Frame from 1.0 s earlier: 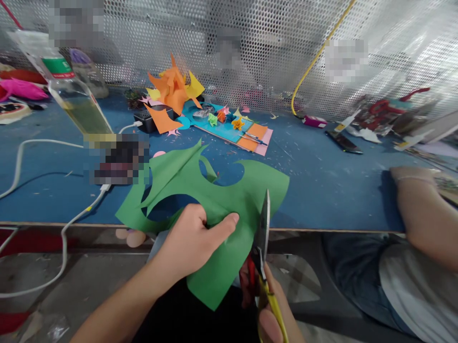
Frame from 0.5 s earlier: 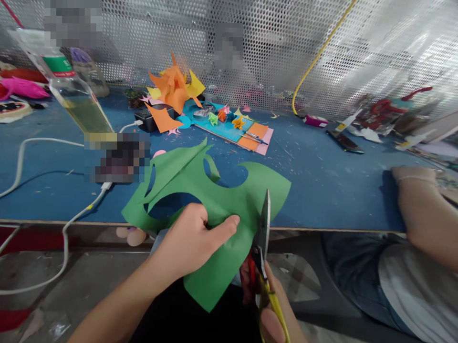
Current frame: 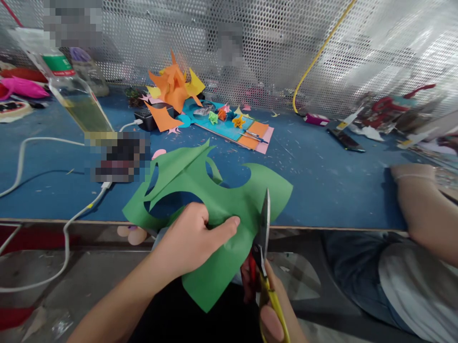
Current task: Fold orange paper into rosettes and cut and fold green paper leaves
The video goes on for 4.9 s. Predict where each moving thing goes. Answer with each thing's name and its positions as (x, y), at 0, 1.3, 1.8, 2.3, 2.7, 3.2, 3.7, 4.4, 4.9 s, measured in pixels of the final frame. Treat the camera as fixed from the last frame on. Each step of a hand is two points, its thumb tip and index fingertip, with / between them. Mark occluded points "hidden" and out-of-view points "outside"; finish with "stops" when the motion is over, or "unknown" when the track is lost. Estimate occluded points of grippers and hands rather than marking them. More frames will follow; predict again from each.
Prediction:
left hand: (236, 219)/(196, 229) (233, 217)/(193, 218) (233, 219)/(195, 218) (233, 219)/(197, 218) (231, 220)/(193, 219) (232, 219)/(194, 218) (222, 217)/(192, 211) (225, 221)/(192, 212) (223, 228)/(193, 218)

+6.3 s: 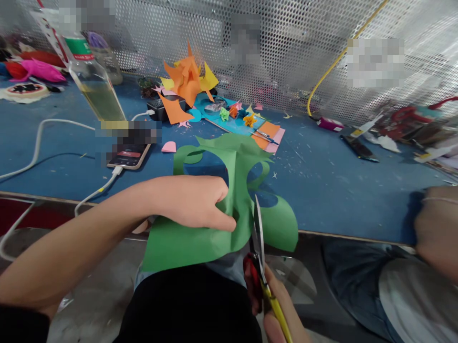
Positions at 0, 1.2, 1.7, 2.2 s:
scissors with red and yellow handles: (261, 270) (261, 260) (262, 261) (262, 265)
green paper sheet with holes: (233, 197) (234, 185) stops
left hand: (231, 225)/(209, 208) (230, 211)/(205, 194) (230, 212)/(202, 192) (228, 210)/(202, 196)
right hand: (261, 311)/(248, 272) (277, 307)/(248, 274) (272, 263)/(250, 281) (268, 270)/(252, 282)

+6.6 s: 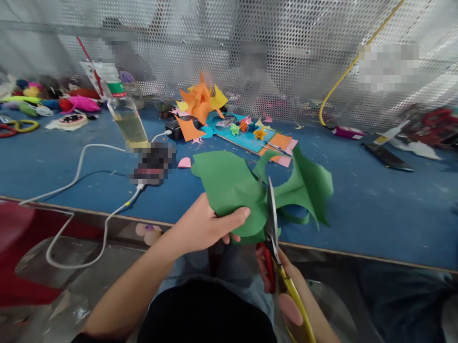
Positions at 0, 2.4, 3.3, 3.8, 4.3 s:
scissors with red and yellow handles: (276, 257) hidden (272, 263) (273, 265) (272, 268)
green paper sheet with holes: (258, 191) (255, 198) (256, 199) (255, 199) (252, 202)
left hand: (248, 210)/(245, 219) (242, 206)/(238, 228) (242, 210)/(216, 228) (241, 212)/(215, 228) (239, 211)/(212, 226)

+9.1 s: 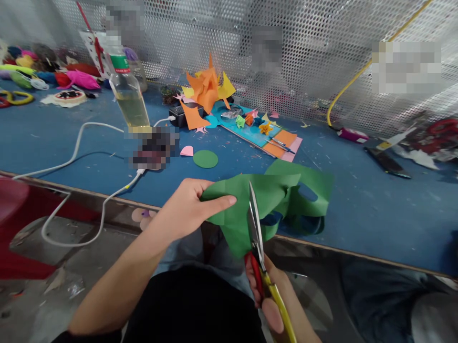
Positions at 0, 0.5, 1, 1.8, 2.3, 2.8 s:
green paper sheet with holes: (270, 198) (277, 202) (279, 201) (277, 202) (285, 206) (300, 214)
left hand: (238, 199)/(219, 213) (242, 208)/(211, 220) (243, 209)/(213, 219) (241, 202)/(223, 215) (243, 206)/(219, 224) (247, 208)/(227, 223)
right hand: (257, 252)/(247, 275) (245, 299)/(247, 261) (251, 260)/(247, 266) (255, 254)/(249, 270) (251, 281)/(243, 259) unknown

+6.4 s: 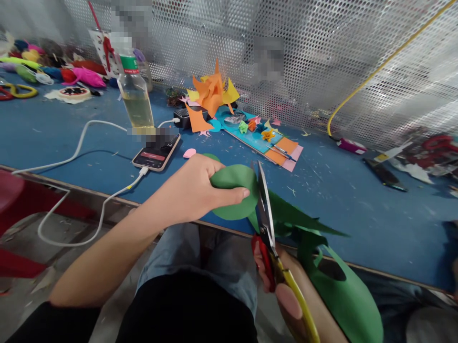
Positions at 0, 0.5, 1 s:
green paper circle: (235, 191) (223, 156) (220, 185)
left hand: (247, 193)/(215, 198) (235, 157)/(233, 160) (244, 172)/(233, 148)

